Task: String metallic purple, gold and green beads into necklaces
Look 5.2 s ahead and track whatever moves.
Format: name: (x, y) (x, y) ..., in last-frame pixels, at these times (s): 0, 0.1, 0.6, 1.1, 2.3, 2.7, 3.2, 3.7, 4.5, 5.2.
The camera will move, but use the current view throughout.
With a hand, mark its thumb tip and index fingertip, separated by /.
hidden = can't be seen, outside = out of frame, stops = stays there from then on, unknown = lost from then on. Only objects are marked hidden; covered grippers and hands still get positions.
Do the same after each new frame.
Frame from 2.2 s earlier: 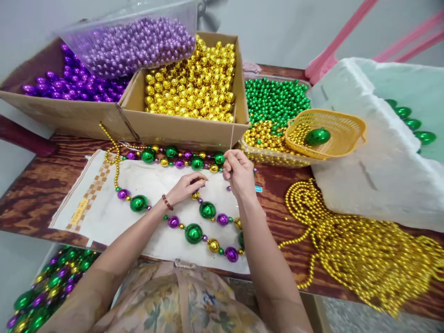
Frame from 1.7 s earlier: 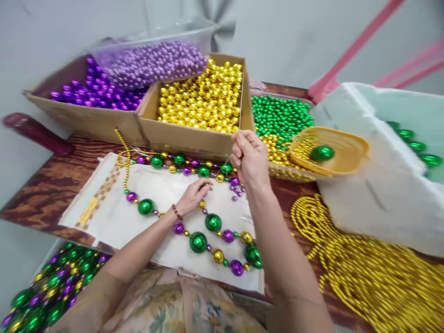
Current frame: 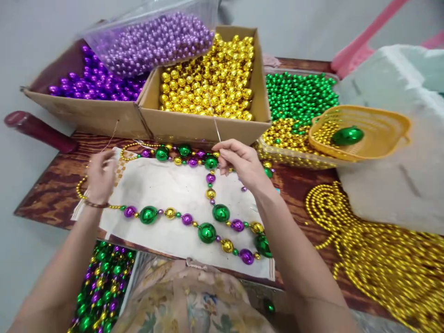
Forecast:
long beading needle: (217, 130) (216, 129) (256, 47) (270, 120) hidden hidden (229, 185) (220, 184) (221, 182) (214, 159)
large green bead: (347, 136) (347, 136) (347, 136) (347, 136) (391, 130) (289, 160) (204, 155) (203, 152) (216, 155) (228, 169)
right hand: (219, 151)/(214, 150) (217, 146)/(211, 147) (254, 88)/(242, 104) (260, 146)/(253, 147) (231, 204)/(222, 200) (245, 195)/(239, 193) (236, 197)/(231, 198) (229, 198)/(224, 200) (226, 191)/(221, 193) (225, 191)/(220, 189)

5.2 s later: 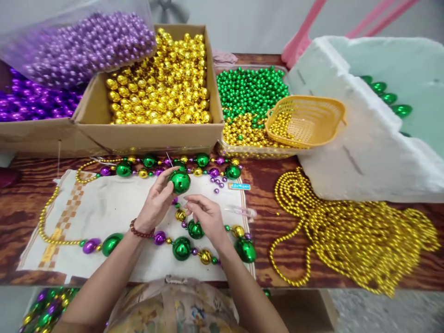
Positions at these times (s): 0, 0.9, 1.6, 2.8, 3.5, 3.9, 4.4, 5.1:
long beading needle: (173, 168) (205, 173) (186, 184) (185, 162) (213, 159) (225, 144) (212, 158) (189, 171)
large green bead: (180, 181) (207, 193) (193, 195) (190, 183) (174, 190) (163, 192) (157, 198) (157, 198)
small light purple bead: hidden hidden (164, 165) (185, 172) hidden hidden hidden (153, 189)
left hand: (173, 181)/(177, 168) (216, 189)/(217, 187) (164, 163)/(168, 160) (186, 162)/(189, 165) (190, 178)/(190, 185) (179, 181)/(180, 185) (156, 182)/(159, 183) (162, 113)/(156, 117)
right hand: (188, 202)/(184, 199) (205, 206)/(204, 209) (201, 206)/(199, 209) (189, 196)/(195, 181) (200, 164)/(200, 168) (208, 161)/(205, 163) (202, 172)/(201, 171) (187, 194)/(185, 194)

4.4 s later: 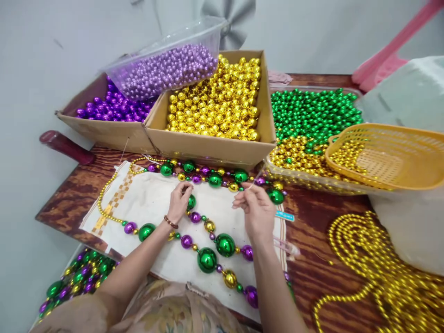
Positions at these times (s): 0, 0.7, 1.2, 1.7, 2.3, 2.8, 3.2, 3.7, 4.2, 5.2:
long beading needle: (257, 176) (228, 184) (227, 182) (216, 188) (206, 199) (203, 198) (201, 198) (206, 181) (219, 193) (231, 201)
medium gold bead: hidden hidden (203, 121) (198, 177) (191, 169) (192, 169) (192, 170) (209, 191) (221, 205) (229, 216)
left hand: (192, 187)/(194, 188) (212, 126)/(205, 128) (202, 112)/(207, 104) (197, 174)/(202, 168) (188, 165)/(188, 163) (188, 166)/(190, 167) (188, 167)/(189, 168) (207, 191)/(210, 182) (233, 186)/(237, 185) (303, 162)/(309, 162)
right hand: (245, 188)/(242, 186) (224, 206)/(220, 205) (224, 207)/(220, 203) (219, 211)/(215, 208) (214, 217)/(208, 216) (211, 217)/(206, 217) (211, 216)/(205, 217) (212, 208)/(207, 207) (221, 214)/(217, 215) (230, 222)/(223, 224)

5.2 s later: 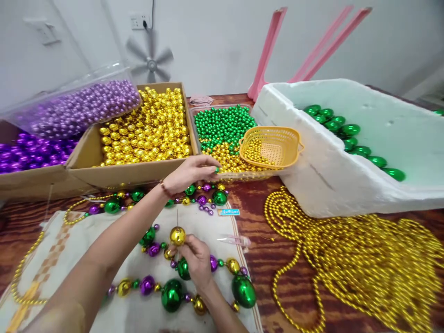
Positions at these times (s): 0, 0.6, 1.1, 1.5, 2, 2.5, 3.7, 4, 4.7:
purple, gold and green bead necklace: (173, 294) (173, 294) (173, 294) (173, 294) (168, 293) (167, 294) (173, 295) (175, 293) (153, 280)
long beading needle: (177, 219) (151, 221) (150, 224) (140, 202) (156, 186) (170, 180) hidden hidden hidden
large green bead: (147, 236) (147, 236) (147, 236) (147, 236) (147, 236) (147, 236) (139, 228) (137, 233) (135, 239)
small light purple bead: hidden hidden hidden hidden hidden hidden (125, 229) (123, 233) (118, 248)
medium gold bead: (178, 236) (161, 231) (157, 231) (154, 220) (144, 215) hidden (116, 230) (115, 228) (103, 252)
small green bead: (218, 169) (132, 196) (132, 199) (148, 210) (150, 207) (152, 204) (111, 228) (108, 230) (99, 237)
left hand: (217, 168)/(221, 167) (126, 194)/(130, 194) (128, 196)/(128, 195) (141, 207)/(146, 202) (152, 197)/(155, 202) (147, 209)/(145, 217) (109, 219)/(112, 219) (110, 221)/(114, 221) (77, 223)/(83, 220)
right hand: (179, 242)/(174, 246) (166, 242)/(163, 247) (161, 242)/(159, 246) (159, 228)/(163, 212) (156, 201)/(156, 196) (151, 193)/(154, 198) (215, 222)/(214, 222) (229, 228)/(229, 228) (123, 221)/(126, 228)

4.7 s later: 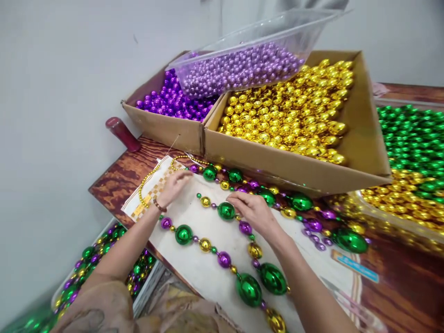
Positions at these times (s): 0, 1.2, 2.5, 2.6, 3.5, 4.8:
purple, gold and green bead necklace: (225, 260) (252, 301) (248, 291) stops
small green bead: (199, 196) hidden (197, 213) (197, 214) (195, 213) (199, 215)
pink thread snips: hidden hidden (371, 281) (343, 266) (198, 187) (294, 230)
left hand: (190, 176)/(192, 175) (211, 208)/(211, 204) (196, 208)/(195, 211) (196, 208)/(195, 211) (194, 207)/(194, 211) (198, 211)/(199, 212)
right hand: (230, 197)/(227, 204) (212, 197)/(209, 205) (377, 301)/(362, 293) unknown

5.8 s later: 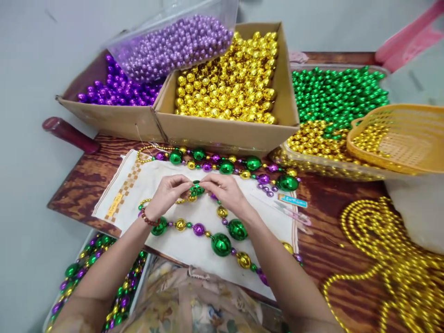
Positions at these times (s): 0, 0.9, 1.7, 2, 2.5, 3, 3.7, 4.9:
large green bead: (197, 190) hidden hidden (195, 188) (201, 196) (197, 195) (200, 201) (261, 156)
medium gold bead: (192, 196) (184, 190) (178, 183) (183, 188) (190, 200) (185, 187) (190, 200) hidden
small green bead: hidden hidden hidden hidden (185, 192) (184, 180) (188, 192) hidden
left hand: (195, 183)/(193, 190) (179, 181)/(173, 183) (177, 177)/(171, 178) (179, 184)/(173, 184) (181, 181)/(178, 183) (158, 166)/(155, 169) (175, 186)/(174, 193) unknown
right hand: (199, 182)/(198, 187) (179, 179)/(177, 184) (184, 186)/(183, 190) (183, 183)/(182, 188) (180, 189)/(178, 191) (189, 185)/(189, 189) (200, 190)/(204, 197) unknown

